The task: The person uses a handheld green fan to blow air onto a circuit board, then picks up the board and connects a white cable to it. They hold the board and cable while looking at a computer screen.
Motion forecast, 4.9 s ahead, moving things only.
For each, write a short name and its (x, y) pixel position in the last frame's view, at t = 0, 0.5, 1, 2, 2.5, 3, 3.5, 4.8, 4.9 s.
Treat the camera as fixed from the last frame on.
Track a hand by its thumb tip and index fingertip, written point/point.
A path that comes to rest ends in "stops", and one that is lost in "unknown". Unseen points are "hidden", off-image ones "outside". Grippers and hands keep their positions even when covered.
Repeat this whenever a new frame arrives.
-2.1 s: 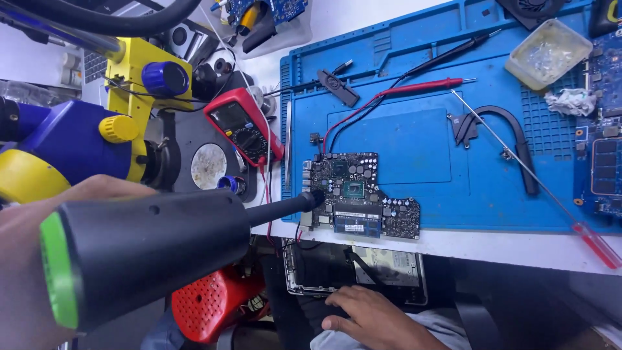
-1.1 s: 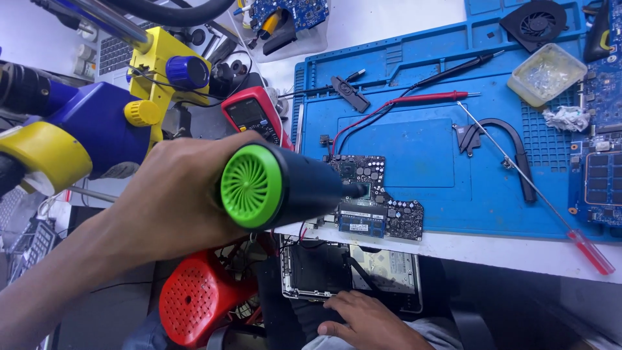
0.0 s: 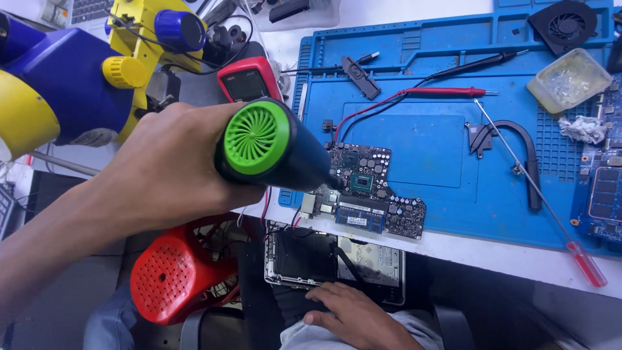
black and green handheld air blower: (275, 146) (315, 134) (309, 126) (344, 159) (316, 135) (339, 144) (302, 150) (341, 142) (327, 133)
left hand: (255, 191)/(263, 143) (293, 175)/(304, 108) (288, 164)/(298, 101) (306, 183)/(297, 135) (283, 169)/(275, 121) (296, 186)/(303, 136) (271, 191)/(284, 142) (313, 175)/(309, 124) (300, 168)/(295, 117)

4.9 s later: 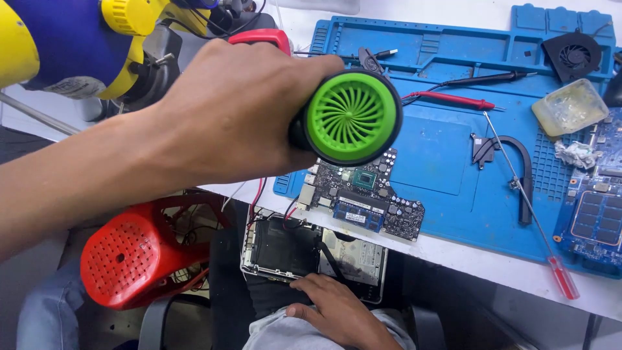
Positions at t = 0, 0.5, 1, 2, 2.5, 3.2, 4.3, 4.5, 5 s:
black and green handheld air blower: (350, 117) (346, 148) (306, 136) (358, 133) (300, 135) (301, 115) (352, 99) (298, 91) (341, 91)
left hand: (315, 150)/(319, 94) (309, 178)/(315, 123) (284, 171)/(295, 116) (322, 164)/(334, 108) (267, 176)/(294, 112) (273, 161)/(274, 118) (306, 141)/(324, 81) (269, 142)/(268, 94) (311, 140)/(312, 77)

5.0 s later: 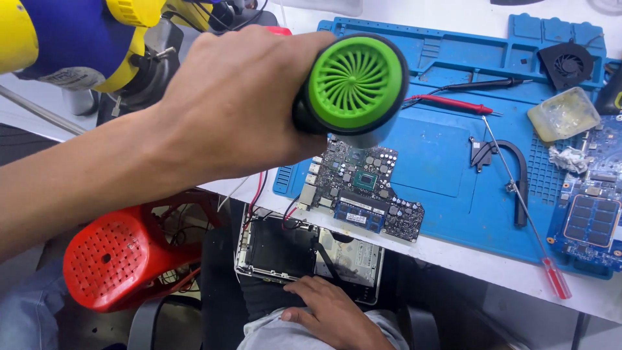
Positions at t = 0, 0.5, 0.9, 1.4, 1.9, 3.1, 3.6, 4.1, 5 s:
black and green handheld air blower: (354, 89) (349, 121) (304, 132) (325, 108) (358, 123) (374, 129) (364, 130) (333, 121) (339, 121)
left hand: (322, 138)/(325, 74) (315, 164)/(324, 97) (277, 176)/(290, 126) (292, 154)/(306, 87) (322, 152)/(325, 90) (336, 162)/(347, 102) (322, 167)/(350, 106) (294, 163)/(318, 97) (297, 162)/(324, 94)

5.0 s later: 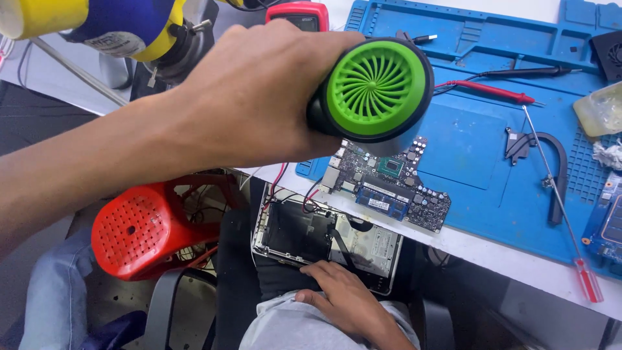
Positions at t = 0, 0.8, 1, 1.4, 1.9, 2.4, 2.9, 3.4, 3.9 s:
black and green handheld air blower: (375, 94) (371, 73) (364, 98) (404, 81) (412, 117) (359, 122) (338, 99) (356, 122) (309, 99)
left hand: (329, 135)/(363, 65) (318, 117)/(343, 61) (322, 143)/(358, 89) (345, 120)/(367, 62) (366, 150)/(393, 71) (328, 159)/(344, 98) (312, 139)/(317, 72) (332, 148)/(333, 84) (292, 142)/(292, 64)

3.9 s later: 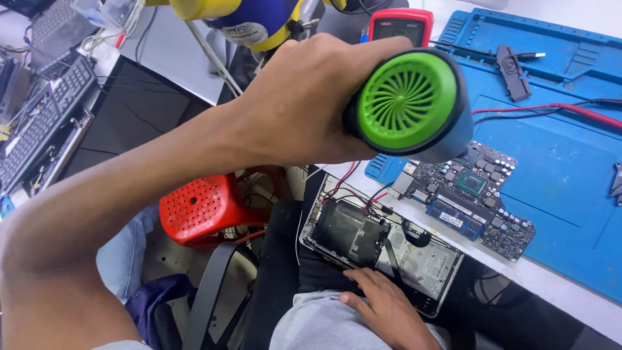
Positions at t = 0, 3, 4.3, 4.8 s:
black laptop circuit board: (465, 194) (434, 156) hidden hidden
white charging cable: (218, 64) (218, 64) (288, 186) (288, 201)
right hand: (340, 293)/(343, 274) (387, 211)/(417, 157) unknown

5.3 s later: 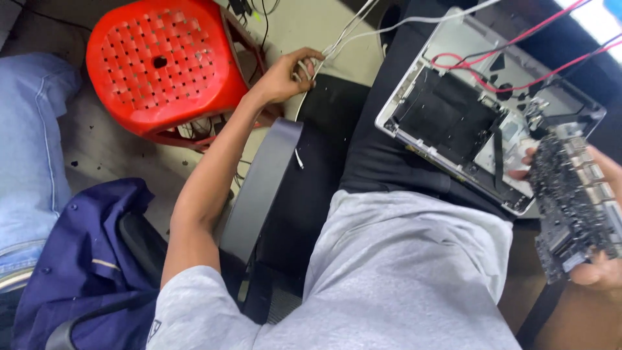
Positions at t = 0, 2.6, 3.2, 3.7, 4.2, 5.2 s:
black laptop circuit board: (575, 202) outside outside outside outside outside
white charging cable: (332, 47) outside outside outside outside outside
left hand: (309, 85)/(324, 62) outside unknown
right hand: (577, 273)/(575, 145) outside/(577, 167) outside/(603, 163) outside/(582, 171) outside/(575, 174) outside/(608, 162)

